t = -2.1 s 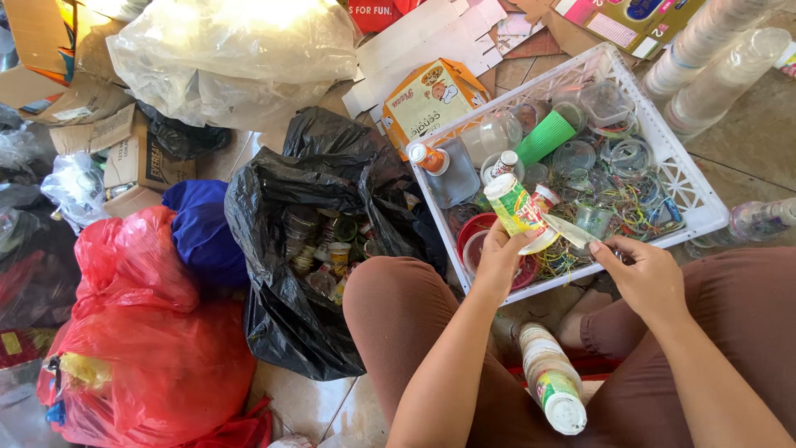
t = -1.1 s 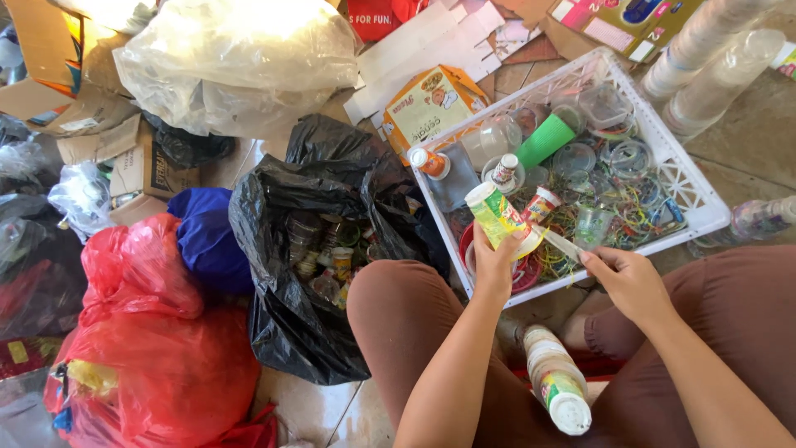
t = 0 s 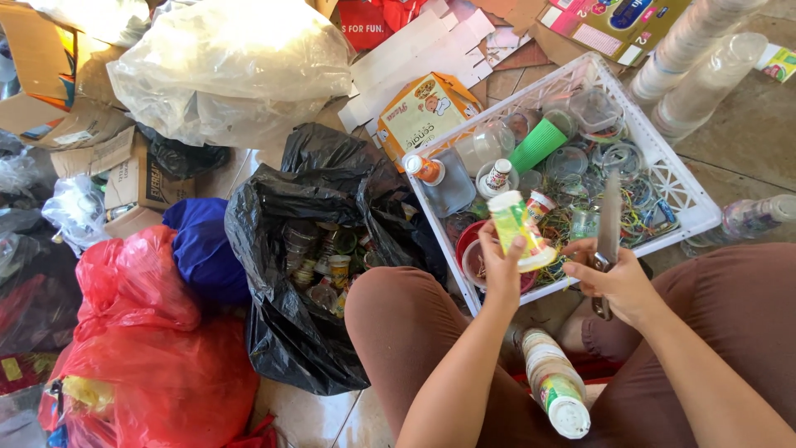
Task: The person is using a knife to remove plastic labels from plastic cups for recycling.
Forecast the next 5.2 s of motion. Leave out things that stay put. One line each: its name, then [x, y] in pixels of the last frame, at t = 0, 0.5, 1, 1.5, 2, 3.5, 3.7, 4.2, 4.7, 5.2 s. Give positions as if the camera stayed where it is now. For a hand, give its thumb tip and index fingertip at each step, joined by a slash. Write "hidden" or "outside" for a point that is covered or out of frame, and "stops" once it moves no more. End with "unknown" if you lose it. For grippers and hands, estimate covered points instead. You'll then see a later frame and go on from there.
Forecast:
yellow and green printed plastic cup: [519, 230] [536, 233] [544, 238] [540, 237] [514, 229] [522, 242] stops
metal kitchen knife: [606, 249] [609, 250] [607, 252] [612, 252] [605, 255] [589, 256] [588, 260] [584, 254] stops
left hand: [524, 240]/[501, 219] [523, 237]/[531, 231] [536, 240]/[534, 228] [542, 241]/[531, 228] [538, 237]/[492, 217] [506, 236]/[530, 238] [508, 238]/[531, 236] [507, 237]/[528, 235] stops
right hand: [569, 270]/[569, 255] [571, 271]/[570, 261] [570, 282]/[573, 277] [571, 277]/[575, 272] [570, 270]/[573, 268] [553, 269]/[552, 261] [552, 271]/[553, 264] [548, 270]/[553, 265] stops

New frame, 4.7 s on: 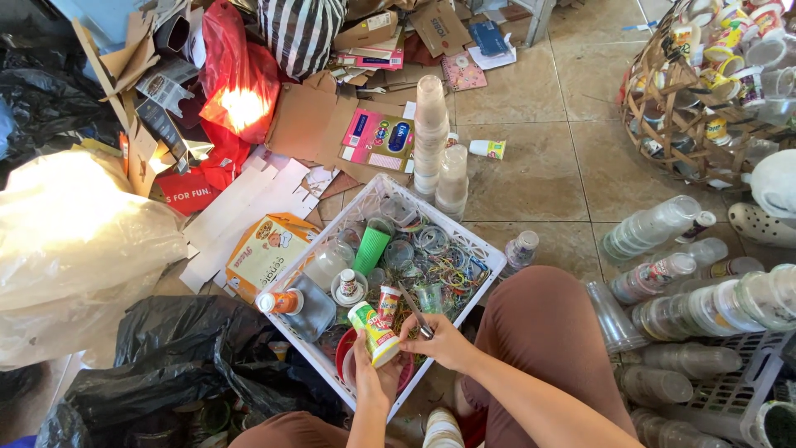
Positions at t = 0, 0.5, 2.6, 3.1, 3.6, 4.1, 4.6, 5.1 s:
yellow and green printed plastic cup: [374, 333] [374, 334] [380, 329] [380, 331] [381, 332] [377, 332] [360, 331] [350, 335]
metal kitchen knife: [422, 322] [420, 323] [367, 399] [359, 407] [348, 417] [444, 327] [438, 348] [426, 365]
left hand: [362, 333]/[382, 322] [361, 334]/[380, 324] [388, 346]/[373, 330] [367, 336]/[378, 324] [394, 345]/[372, 329] [362, 336]/[383, 326] [344, 346]/[359, 334] [332, 352]/[334, 326]
right hand: [401, 348]/[405, 342] [399, 348]/[403, 341] [422, 388]/[392, 355] unknown

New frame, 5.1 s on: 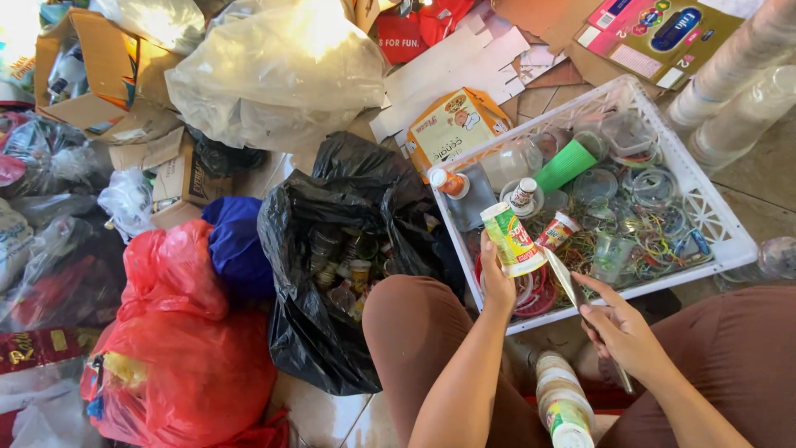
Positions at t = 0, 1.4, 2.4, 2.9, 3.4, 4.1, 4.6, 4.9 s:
yellow and green printed plastic cup: [511, 239] [490, 240] [498, 230] [506, 219] [531, 229] [502, 221] [523, 228] [511, 223]
metal kitchen knife: [581, 307] [560, 302] [567, 297] [576, 306] [584, 305] [572, 297] [579, 295] [572, 293]
left hand: [489, 246]/[498, 223] [481, 253]/[461, 220] [493, 243]/[477, 219] [502, 232]/[491, 220] [532, 245]/[510, 226] [515, 238]/[472, 220] [534, 246]/[487, 225] [524, 237]/[476, 225]
right hand: [585, 311]/[576, 276] [565, 315]/[555, 281] [569, 302]/[563, 269] [576, 298]/[566, 270] [583, 294]/[573, 263] [573, 301]/[566, 271] [579, 296]/[574, 265] [574, 299]/[568, 269]

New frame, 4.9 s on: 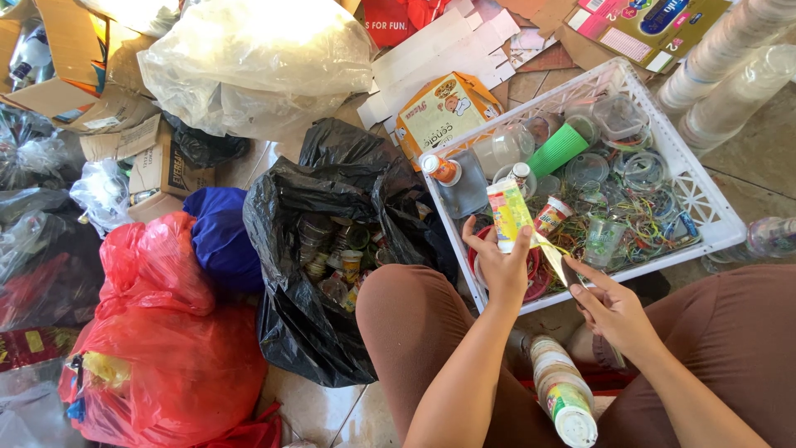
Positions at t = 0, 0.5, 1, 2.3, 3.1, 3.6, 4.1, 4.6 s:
yellow and green printed plastic cup: [511, 215] [521, 211] [509, 217] [537, 228] [533, 227] [511, 216] [508, 215] [515, 218]
metal kitchen knife: [573, 285] [585, 293] [586, 296] [598, 295] [593, 295] stops
left hand: [524, 230]/[475, 218] [512, 232]/[491, 210] [507, 237]/[502, 206] [550, 257]/[509, 214] [545, 261]/[500, 207] [531, 246]/[477, 208] [521, 244]/[479, 204] [531, 249]/[482, 202]
right hand: [576, 292]/[568, 261] [581, 284]/[575, 254] [584, 286]/[570, 259] [594, 279]/[581, 250] [590, 285]/[578, 256] stops

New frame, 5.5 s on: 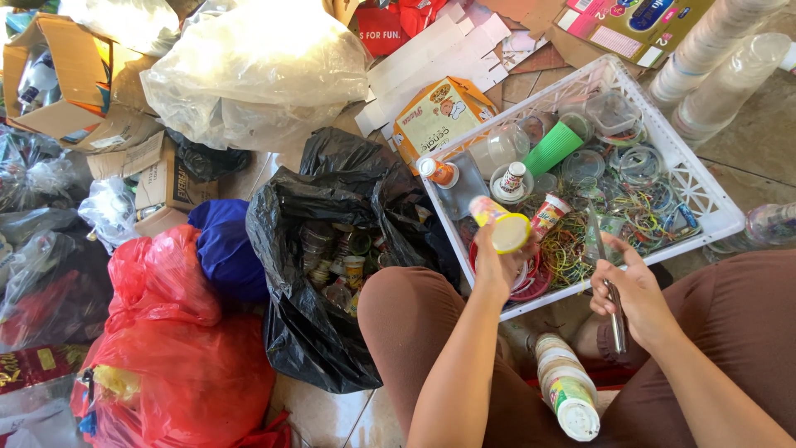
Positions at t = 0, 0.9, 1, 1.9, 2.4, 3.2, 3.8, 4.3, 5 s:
yellow and green printed plastic cup: [499, 224] [577, 260] [575, 262] [578, 269] [593, 251] [588, 257] [585, 260] [577, 264] [541, 249]
metal kitchen knife: [606, 276] [654, 252] [649, 257] [638, 272] [649, 288] [630, 289] [630, 291] [624, 293] [637, 294]
left hand: [489, 221]/[502, 220] [597, 269]/[590, 257] [596, 270]/[589, 261] [601, 279]/[586, 271] [598, 287]/[578, 258] [609, 294]/[594, 264] [611, 295]/[586, 259] [612, 301]/[580, 251] [586, 274]/[547, 235]
right hand: [601, 266]/[600, 234] [616, 267]/[638, 261] [615, 270]/[640, 244] [618, 278]/[643, 256] [633, 272]/[654, 258] [623, 270]/[638, 270] [613, 272]/[636, 273] [605, 275]/[630, 274] [625, 259]/[625, 253]

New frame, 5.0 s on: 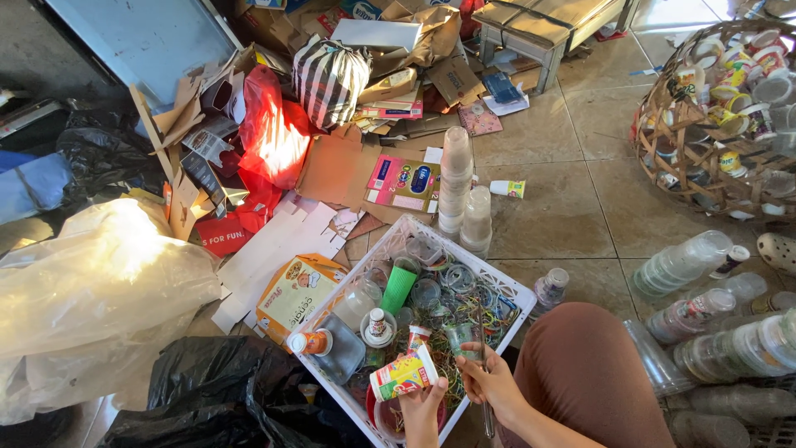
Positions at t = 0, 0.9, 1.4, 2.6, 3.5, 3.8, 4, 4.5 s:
yellow and green printed plastic cup: [403, 375] [379, 342] [378, 367] [381, 360] [375, 366] [368, 363] stops
metal kitchen knife: [483, 380] [336, 434] [446, 374] [444, 374] [438, 379] stops
left hand: [444, 381]/[404, 359] [402, 374]/[398, 360] [363, 376]/[385, 354] [396, 369]/[392, 365] [379, 378]/[380, 363] [374, 376]/[372, 363] [375, 377]/[372, 367] [364, 371]/[369, 355]
right hand: [461, 355]/[460, 349] [354, 428]/[291, 372] [449, 390]/[439, 372] [448, 375]/[446, 376] [456, 387]/[444, 378] [456, 391]/[437, 373] [454, 393]/[441, 380] [448, 385]/[445, 383]

